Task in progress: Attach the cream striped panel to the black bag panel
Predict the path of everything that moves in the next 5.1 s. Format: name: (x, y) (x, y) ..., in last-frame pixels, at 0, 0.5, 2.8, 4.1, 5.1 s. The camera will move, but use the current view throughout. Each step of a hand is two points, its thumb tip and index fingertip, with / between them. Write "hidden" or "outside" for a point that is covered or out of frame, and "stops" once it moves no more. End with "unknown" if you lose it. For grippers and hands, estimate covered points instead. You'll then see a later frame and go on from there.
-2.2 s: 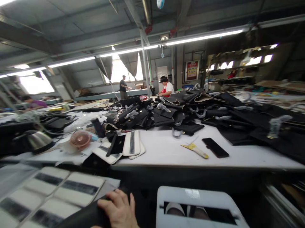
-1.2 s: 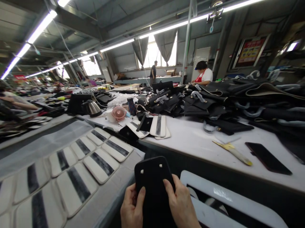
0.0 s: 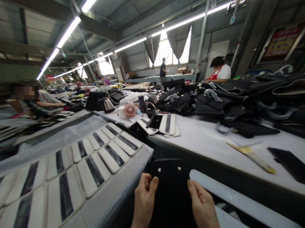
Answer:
black panel with metal studs: (171, 193) (171, 188) (151, 198) (161, 198) (159, 215)
black bag with cream striped base: hidden (171, 160) (150, 161) (158, 160) (154, 166)
left hand: (156, 179)/(154, 185) (159, 174)/(160, 176) unknown
right hand: (188, 182)/(188, 195) (190, 173)/(188, 185) (167, 206)/(168, 194) (183, 196)/(179, 185) (178, 204)/(179, 185)

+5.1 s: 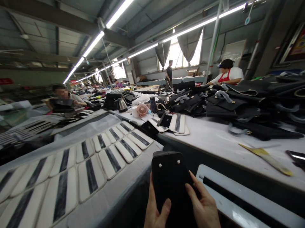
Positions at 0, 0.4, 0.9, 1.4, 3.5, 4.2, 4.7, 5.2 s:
black panel with metal studs: (172, 190) (173, 187) (174, 178) (173, 177) hidden hidden (176, 193) (175, 186)
black bag with cream striped base: (167, 154) (169, 150) (169, 151) (174, 155) (174, 174) (174, 178) (179, 163) (177, 158)
left hand: (166, 195)/(152, 174) (155, 174)/(151, 157) (160, 166)/(155, 154) (160, 155)/(167, 155) (173, 170)/(184, 158) (175, 167)/(185, 157) (178, 158)/(183, 155) (161, 148)/(171, 153)

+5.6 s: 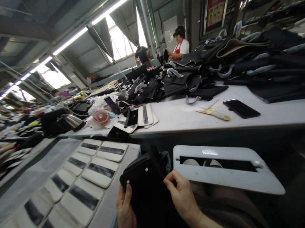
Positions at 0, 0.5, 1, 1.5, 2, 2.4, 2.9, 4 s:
black bag with cream striped base: (150, 155) (149, 154) (145, 155) (141, 159) (139, 159) (137, 162) stops
left hand: (129, 182)/(126, 173) (131, 181)/(124, 174) (131, 181)/(124, 174) (134, 199)/(132, 188) (128, 200)/(132, 191) (125, 193)/(133, 187) (126, 187)/(131, 178) (122, 176)/(128, 188)
right hand: (166, 178)/(169, 185) (161, 188)/(163, 185) (159, 183)/(164, 186) (157, 181)/(166, 183) (155, 179)/(162, 179) (153, 174)/(161, 180) (154, 160)/(159, 162) (154, 165)/(160, 172)

